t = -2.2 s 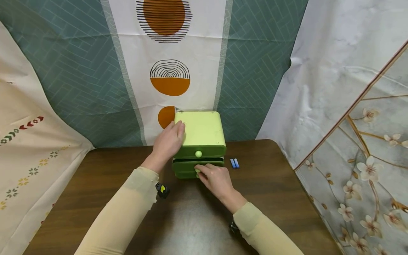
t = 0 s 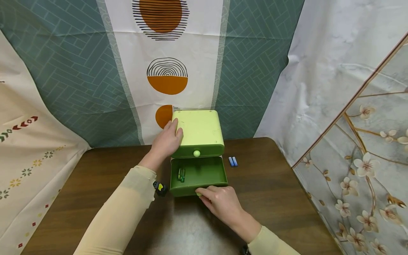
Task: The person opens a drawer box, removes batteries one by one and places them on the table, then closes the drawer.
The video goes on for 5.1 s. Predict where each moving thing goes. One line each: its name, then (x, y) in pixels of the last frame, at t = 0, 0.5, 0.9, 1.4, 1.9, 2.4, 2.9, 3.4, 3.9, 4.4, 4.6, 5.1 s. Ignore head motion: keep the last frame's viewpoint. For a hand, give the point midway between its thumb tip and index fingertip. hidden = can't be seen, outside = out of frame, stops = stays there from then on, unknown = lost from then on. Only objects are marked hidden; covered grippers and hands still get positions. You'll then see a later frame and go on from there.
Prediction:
right hand: (196, 195) (196, 198) (196, 199) (196, 201) (196, 202) (196, 202) (195, 202) (195, 202) (196, 202) (195, 198) (194, 194) (192, 183)

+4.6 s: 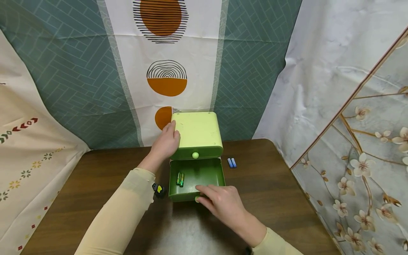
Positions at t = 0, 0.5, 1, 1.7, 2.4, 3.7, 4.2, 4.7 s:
right hand: (193, 195) (192, 184) (188, 178) (183, 177) (181, 180) stops

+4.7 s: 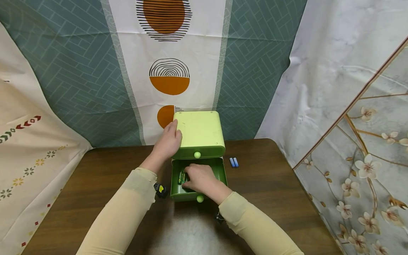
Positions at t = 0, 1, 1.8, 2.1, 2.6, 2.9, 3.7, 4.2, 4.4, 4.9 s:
green battery: (184, 178) (188, 178) (193, 177) (196, 177) (203, 175) (208, 174) (226, 169) (237, 169) (238, 170) (241, 174)
right hand: (182, 181) (185, 180) (191, 180) (194, 179) (201, 178) (207, 178) (225, 172) (236, 173) (237, 174) (239, 176)

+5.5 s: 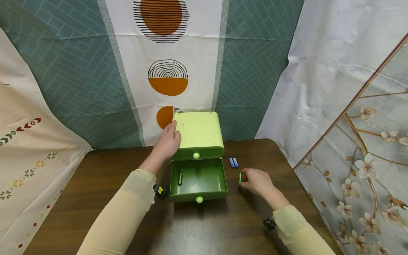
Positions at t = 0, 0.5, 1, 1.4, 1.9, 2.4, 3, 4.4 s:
right hand: (239, 181) (238, 183) (235, 182) (235, 182) (234, 182) (236, 182) (237, 183) (228, 172)

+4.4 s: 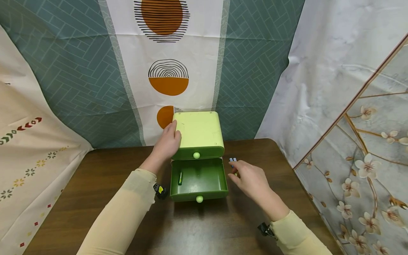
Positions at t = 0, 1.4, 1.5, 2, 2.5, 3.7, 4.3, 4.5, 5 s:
right hand: (228, 172) (202, 176) (200, 176) (193, 177) (188, 177) (178, 179) (179, 183) stops

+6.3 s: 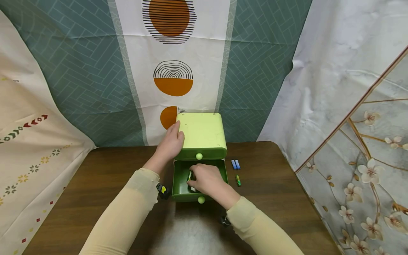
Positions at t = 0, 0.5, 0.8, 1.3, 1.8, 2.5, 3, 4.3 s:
green battery: (190, 176) (194, 176) (198, 174) (201, 174) (210, 172) (220, 170) (229, 168) (247, 175)
right hand: (187, 178) (191, 177) (194, 176) (198, 176) (207, 175) (218, 172) (228, 171) (246, 177)

